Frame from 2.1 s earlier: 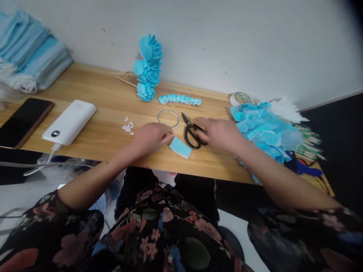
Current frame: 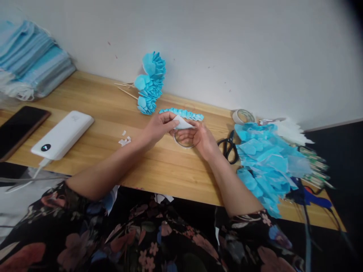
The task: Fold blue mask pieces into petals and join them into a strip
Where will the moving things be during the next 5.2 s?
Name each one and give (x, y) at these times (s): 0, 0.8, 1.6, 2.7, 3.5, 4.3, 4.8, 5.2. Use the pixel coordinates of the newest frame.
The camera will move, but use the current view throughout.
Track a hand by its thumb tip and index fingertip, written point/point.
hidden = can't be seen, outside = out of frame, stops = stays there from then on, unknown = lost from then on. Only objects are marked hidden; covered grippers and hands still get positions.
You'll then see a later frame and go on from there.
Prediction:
blue and white mask piece: (183, 124) (188, 128) (182, 132) (186, 135) (188, 132) (192, 123) (180, 126) (180, 129)
left hand: (181, 123)/(178, 124) (187, 127)/(181, 127) (182, 127)/(177, 125) (182, 124)/(181, 117) (183, 121)/(176, 125) (185, 115)/(184, 122) (182, 120)/(182, 121) (187, 128)/(181, 124)
right hand: (196, 119)/(181, 124) (180, 130)/(186, 114) (196, 119)/(185, 118) (185, 131)/(189, 132) (187, 127)/(190, 130) (198, 121)/(198, 122) (196, 123)/(193, 113) (189, 134)/(187, 128)

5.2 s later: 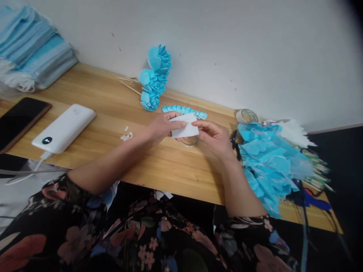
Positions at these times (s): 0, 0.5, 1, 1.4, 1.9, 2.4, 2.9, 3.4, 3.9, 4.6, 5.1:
black scissors: (234, 141) (234, 141) (234, 141) (234, 141) (234, 141) (234, 141) (234, 141) (234, 141) (234, 141) (228, 148) (221, 143)
blue and white mask piece: (184, 126) (183, 124) (184, 122) (187, 124) (186, 124) (188, 119) (189, 126) (185, 118) (185, 118) (184, 119) (173, 153)
left hand: (191, 125)/(184, 121) (190, 124)/(187, 120) (192, 129)/(189, 114) (187, 127)/(188, 115) (188, 125)/(187, 110) (188, 122)/(182, 131) (189, 126)/(184, 133) (184, 117)/(181, 123) (186, 116)/(183, 120) (185, 121)/(181, 124) (181, 131)/(178, 133)
right hand: (193, 131)/(191, 126) (192, 126)/(195, 131) (192, 125)/(195, 130) (195, 124)/(194, 115) (186, 129)/(187, 116) (188, 127)/(189, 115) (193, 124)/(193, 114) (193, 131)/(186, 118) (189, 131)/(179, 126) (226, 143)/(229, 139) (224, 147)/(223, 138)

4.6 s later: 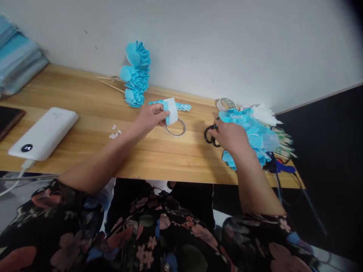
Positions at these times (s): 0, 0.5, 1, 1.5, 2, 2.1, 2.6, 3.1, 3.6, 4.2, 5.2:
black scissors: (212, 133) (206, 130) (213, 114) (203, 108) (194, 125) (193, 126) (192, 128) (194, 126) (189, 133) (193, 127) (195, 125)
thin white tape roll: (175, 127) (175, 127) (176, 124) (172, 102) (173, 103) (175, 104) (183, 109) (182, 110) (175, 104) (176, 105) (184, 110)
blue and white mask piece: (170, 111) (163, 145) stops
left hand: (170, 113)/(167, 116) (169, 123)/(166, 125) (172, 132)/(174, 135) (169, 104)/(164, 110) (169, 103)/(167, 113) (170, 106)/(168, 115) (176, 118)/(175, 123) (176, 120)/(173, 123) (173, 109)/(167, 119) (173, 112)/(170, 121) (179, 122)/(176, 126)
right hand: (210, 129)/(213, 126) (209, 134)/(208, 127) (205, 124)/(205, 112) (203, 114)/(188, 102) (198, 124)/(172, 130) (195, 126)/(171, 131) (192, 128)/(170, 132) (196, 126)/(169, 130) (193, 140)/(168, 140) (193, 132)/(173, 134) (191, 129)/(171, 131)

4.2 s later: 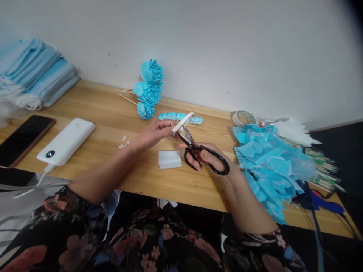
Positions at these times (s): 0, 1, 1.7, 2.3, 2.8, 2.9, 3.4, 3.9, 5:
black scissors: (199, 152) (200, 150) (200, 152) (202, 153) (202, 152) (202, 152) (200, 151) (199, 142) (189, 157)
thin white tape roll: (183, 123) (191, 129) (184, 121) (187, 126) (188, 126) (188, 125) (177, 117) (168, 108) (214, 114)
left hand: (180, 129)/(177, 136) (186, 140)/(184, 142) (178, 126)/(176, 139) (182, 133)/(180, 142) (184, 135)/(179, 144) (184, 136)/(180, 144) (177, 124)/(174, 131) (169, 116)/(171, 120) (174, 126)/(182, 120)
right hand: (200, 153)/(179, 151) (198, 150)/(177, 148) (199, 149)/(180, 152) (202, 150)/(180, 152) (196, 150)/(179, 153) (197, 149)/(180, 152) (194, 152)/(182, 138) (202, 139)/(200, 145) (215, 117)/(215, 119)

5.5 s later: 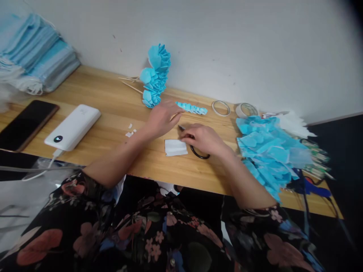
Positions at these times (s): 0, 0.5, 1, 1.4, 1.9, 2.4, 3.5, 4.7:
blue and white mask piece: (176, 147) (184, 130) (184, 117) (184, 118) (190, 125) (190, 129) (191, 121) (184, 118)
left hand: (180, 114)/(184, 114) (190, 111)/(195, 128) (184, 119)/(186, 115) (183, 119)/(187, 114) (186, 125)/(191, 112) (189, 125)/(193, 109) (191, 118)/(181, 120) (185, 118)/(185, 111)
right hand: (183, 137)/(182, 140) (194, 127)/(192, 129) (202, 120)/(195, 116) (200, 121)/(198, 108) (190, 127)/(188, 111) (189, 124)/(188, 113) (196, 119)/(197, 119) (194, 123)/(194, 123)

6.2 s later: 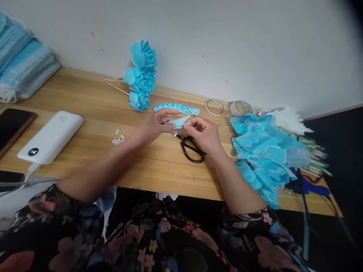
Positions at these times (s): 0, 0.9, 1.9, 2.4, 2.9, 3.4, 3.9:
blue and white mask piece: (178, 122) (184, 116) (180, 121) (179, 121) (176, 116) stops
left hand: (181, 129)/(179, 115) (184, 124)/(183, 111) (183, 120)/(178, 129) (181, 119)/(176, 128) (179, 114)/(175, 123) (181, 117)/(174, 127) (183, 121)/(178, 129)
right hand: (182, 126)/(186, 126) (188, 121)/(191, 114) (184, 119)/(186, 126) (188, 119)/(190, 110) (185, 129)/(175, 122) (181, 130)/(174, 129) (182, 125)/(183, 126)

